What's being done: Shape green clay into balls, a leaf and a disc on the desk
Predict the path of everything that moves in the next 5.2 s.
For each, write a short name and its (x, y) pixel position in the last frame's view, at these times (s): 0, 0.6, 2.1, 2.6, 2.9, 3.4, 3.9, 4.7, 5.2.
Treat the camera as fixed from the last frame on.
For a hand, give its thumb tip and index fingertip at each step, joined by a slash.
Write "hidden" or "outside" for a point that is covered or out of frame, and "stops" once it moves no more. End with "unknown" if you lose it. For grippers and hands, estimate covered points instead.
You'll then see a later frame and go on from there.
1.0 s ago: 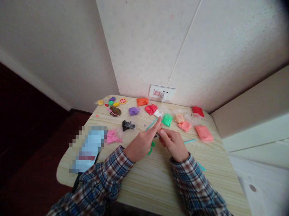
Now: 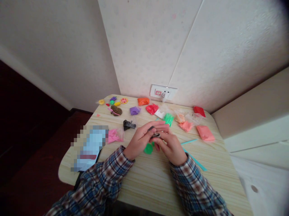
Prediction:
dark gray clay lump: (154, 133) (147, 130) (160, 131) (162, 132) (157, 129) (162, 127) (166, 131) (162, 137) (166, 137)
left hand: (158, 128)/(166, 123) (152, 123)/(155, 114) (160, 142)/(162, 116) (158, 126)/(162, 129) (161, 133)/(162, 126) (155, 134)/(164, 121) (164, 136)/(172, 122) (159, 136)/(164, 118) (173, 151)/(160, 114)
right hand: (152, 138)/(154, 148) (155, 136)/(161, 139) (156, 131)/(155, 136) (163, 134)/(154, 126) (160, 135)/(158, 116) (158, 129)/(162, 133) (164, 132)/(163, 143) (160, 139)/(158, 150) (162, 132)/(165, 148)

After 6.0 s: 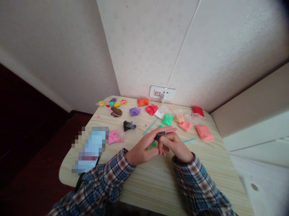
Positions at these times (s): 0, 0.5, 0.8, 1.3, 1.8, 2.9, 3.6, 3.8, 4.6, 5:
dark gray clay lump: (160, 136) (158, 134) (158, 136) (163, 138) (161, 137) (160, 134) (155, 127) (150, 135) (159, 141) (161, 140)
left hand: (166, 150)/(176, 130) (157, 127)/(166, 122) (156, 133)/(164, 125) (171, 154)/(172, 123) (158, 132)/(158, 112) (168, 140)/(169, 123) (143, 109)/(163, 99) (136, 103)/(167, 94) (164, 116)/(167, 103) (164, 118)/(158, 101)
right hand: (159, 138)/(159, 156) (154, 137)/(156, 152) (161, 142)/(154, 156) (158, 139)/(160, 153) (166, 138)/(157, 151) (154, 134)/(155, 145) (136, 151)/(144, 110) (137, 161)/(147, 111) unknown

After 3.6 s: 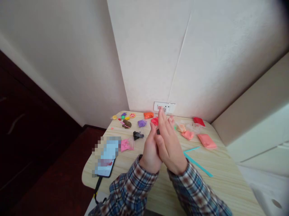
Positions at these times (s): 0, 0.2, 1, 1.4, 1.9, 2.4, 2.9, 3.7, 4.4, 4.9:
dark gray clay lump: (158, 132) (155, 137) (162, 144) (164, 143) (166, 143) (169, 144) (172, 144) (173, 143) (174, 143) (167, 136)
left hand: (149, 120)/(164, 113) (145, 117)/(165, 110) (165, 125)/(167, 115) (165, 126)/(160, 114) (157, 125)/(166, 115) unknown

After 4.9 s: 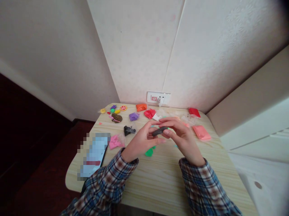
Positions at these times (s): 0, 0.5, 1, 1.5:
left hand: (167, 140)/(163, 126) (158, 135)/(157, 130) (158, 137)/(158, 130) (160, 138)/(158, 131)
right hand: (163, 130)/(159, 127) (162, 132)/(161, 131) (159, 135)/(159, 132) (161, 135)/(159, 135)

